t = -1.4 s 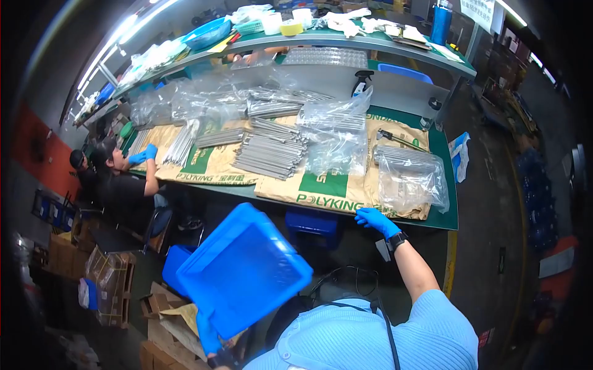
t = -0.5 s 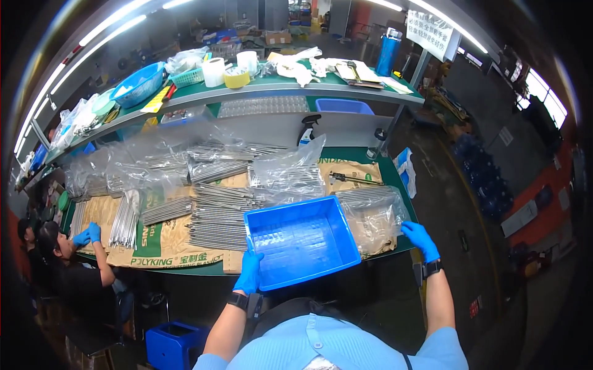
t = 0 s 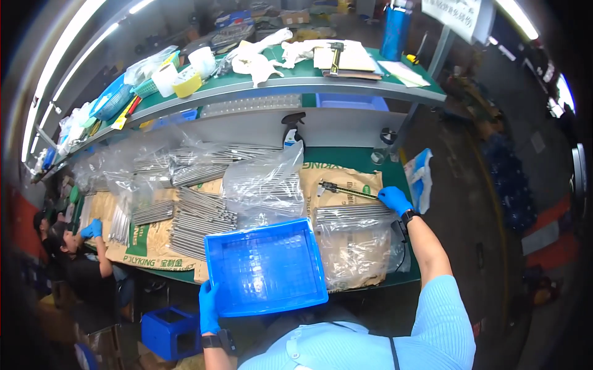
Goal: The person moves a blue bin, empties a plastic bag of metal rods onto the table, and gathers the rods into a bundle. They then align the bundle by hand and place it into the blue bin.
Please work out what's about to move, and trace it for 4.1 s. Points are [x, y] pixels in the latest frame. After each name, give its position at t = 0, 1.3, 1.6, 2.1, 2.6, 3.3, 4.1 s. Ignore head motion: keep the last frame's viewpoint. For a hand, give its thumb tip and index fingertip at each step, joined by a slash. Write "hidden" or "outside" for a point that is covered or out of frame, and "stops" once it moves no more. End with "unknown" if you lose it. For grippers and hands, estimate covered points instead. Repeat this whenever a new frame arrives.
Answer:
blue plastic bin: [266, 268] [269, 267] [272, 271] [270, 271] [268, 270] [230, 296] [248, 275]
digital caliper: [347, 191] [368, 51] [361, 61] [356, 57] stops
left hand: [219, 286]/[217, 281] [231, 302]/[230, 303] [234, 304]/[235, 305] [234, 307]/[233, 301] [233, 307]/[233, 301] [203, 331]/[206, 327] [212, 307]/[216, 305]
right hand: [379, 197]/[380, 195] [380, 77]/[371, 80] [364, 62]/[357, 69] [386, 208]/[385, 211] [392, 247]/[387, 246] [354, 259]/[349, 258] [345, 289]/[344, 285]

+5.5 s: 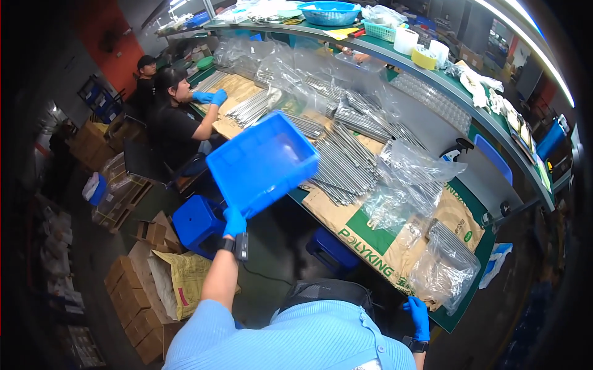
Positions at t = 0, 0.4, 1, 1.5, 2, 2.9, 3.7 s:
blue plastic bin: [263, 165] [248, 150] [269, 145] stops
clear plastic bag: [446, 268] [446, 268] [446, 268] [446, 268] [447, 270] [463, 265] [438, 203]
bundle of metal rods: [454, 247] [454, 247] [454, 247] [454, 247] [455, 247] [459, 254] [416, 208]
left hand: [240, 206]/[243, 201] [264, 180]/[262, 182] [250, 186]/[259, 189] [366, 232]/[370, 234] [424, 261]/[413, 260] [440, 243]/[435, 252] [389, 173]/[386, 169]
right hand: [410, 300]/[407, 298] [408, 311]/[405, 309] [407, 308]/[405, 307] [457, 304]/[458, 305] [455, 294]/[448, 294] [477, 278]/[472, 287] [448, 210]/[444, 219]

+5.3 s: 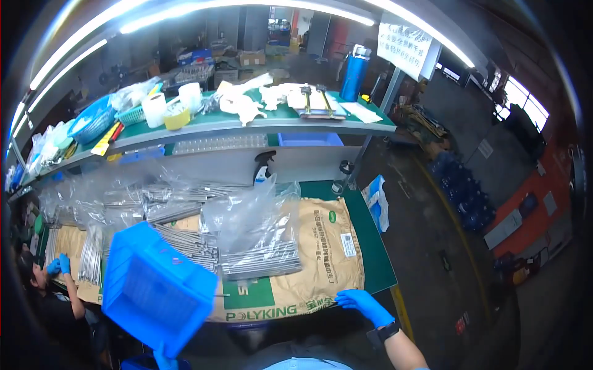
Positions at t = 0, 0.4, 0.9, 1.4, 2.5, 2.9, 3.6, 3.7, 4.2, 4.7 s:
blue plastic bin: [159, 289] [307, 241] [338, 240] [340, 245] [341, 246] [350, 205] [341, 201] stops
clear bottle with metal lid: [342, 177] [342, 177] [342, 177] [341, 164] [353, 158] stops
left hand: [161, 334]/[159, 326] [260, 286]/[255, 275] [303, 266]/[300, 267] [302, 278]/[299, 282] [309, 280]/[305, 282] [308, 244]/[307, 247] [301, 231]/[301, 237] [297, 233]/[295, 239] [316, 230]/[310, 234] outside
right hand: [349, 289]/[341, 291] [399, 214]/[394, 213] [360, 179]/[359, 175] [334, 174]/[337, 166] [361, 190]/[357, 190] [381, 192]/[380, 182] [369, 200]/[368, 190] [371, 198]/[371, 188] [366, 190]/[367, 183] [354, 256]/[349, 252]

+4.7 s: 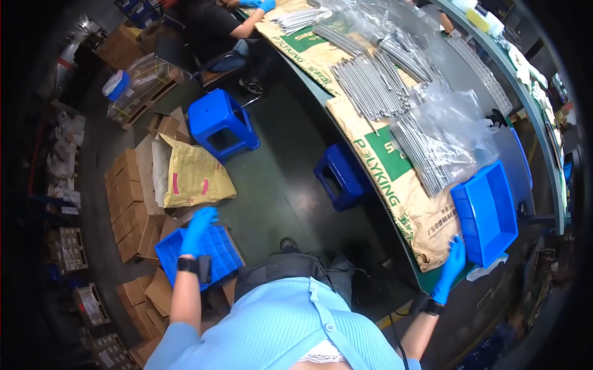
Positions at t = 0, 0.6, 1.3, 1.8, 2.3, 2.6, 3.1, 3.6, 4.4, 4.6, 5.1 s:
clear plastic bag: [443, 141] [443, 141] [443, 141] [443, 141] [443, 141] [443, 141] [443, 141] [440, 136] [421, 158] [395, 166] [427, 149]
bundle of metal rods: [420, 155] [420, 155] [420, 155] [420, 155] [420, 155] [420, 155] [420, 155] [417, 154] [413, 157] [400, 164] [417, 145]
blue plastic stool: [341, 177] [341, 177] [336, 199] [322, 241] [324, 243] [345, 254] hidden hidden hidden hidden hidden
left hand: [211, 213]/[215, 210] [143, 164]/[150, 166] [135, 109]/[140, 114] [162, 79]/[167, 85] [183, 57]/[191, 62] [207, 42]/[215, 40] [383, 97]/[392, 100] [400, 115]/[399, 108] [393, 135]/[390, 141] [366, 156]/[366, 162] [397, 118]/[399, 125]
right hand: [454, 242]/[454, 237] [341, 191]/[347, 185] [341, 214]/[351, 214] [312, 248]/[320, 252] [328, 238]/[317, 235] [396, 263]/[393, 260] [449, 187]/[450, 185] [450, 173]/[450, 172] [427, 192]/[424, 192] [397, 209]/[396, 209] [433, 191]/[422, 196]

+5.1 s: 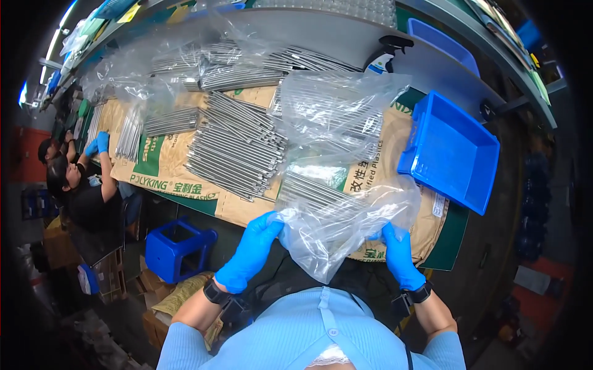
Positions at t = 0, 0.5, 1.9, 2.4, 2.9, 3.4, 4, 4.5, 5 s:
clear plastic bag: [341, 217] [350, 180] [343, 179] [344, 183] [341, 172] [340, 179] [343, 175] [342, 186] [344, 180]
bundle of metal rods: [329, 200] [337, 214] [335, 203] [337, 206] [337, 192] [338, 199] [340, 195] [334, 203] [337, 201]
left hand: [281, 220]/[291, 217] [310, 129]/[315, 129] [281, 207]/[284, 217] [280, 213]/[280, 220] [266, 197]/[271, 205] [286, 219]/[280, 218] [290, 223]/[284, 220] [285, 215]/[285, 218] [291, 205]/[282, 216]
right hand: [381, 230]/[373, 240] [389, 178]/[383, 182] [378, 234]/[374, 245] [382, 237]/[386, 244] [397, 206]/[403, 217] [393, 227]/[390, 234] [384, 223]/[390, 222] [380, 245]/[381, 245] [375, 239]/[378, 249]

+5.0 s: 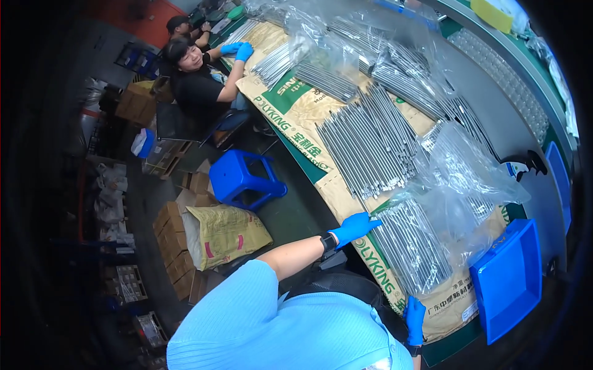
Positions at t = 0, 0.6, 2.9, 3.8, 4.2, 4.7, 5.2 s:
clear plastic bag: [431, 236] [426, 235] [415, 261] [433, 268] [422, 240] [470, 217] [493, 236]
bundle of metal rods: [411, 247] [411, 244] [428, 248] [445, 247] [435, 235] [425, 236] [420, 246]
left hand: [381, 223]/[366, 225] [373, 217]/[370, 225] [385, 243]/[380, 249] [405, 235]/[404, 243] [392, 256]/[398, 260] [412, 248]/[417, 249] [404, 248]/[398, 266]
right hand: [411, 298]/[406, 307] [411, 305]/[412, 295] [410, 301]/[410, 299] [464, 320]/[470, 308] [413, 254]/[419, 238] [517, 235]/[521, 216] [540, 247]/[543, 233]

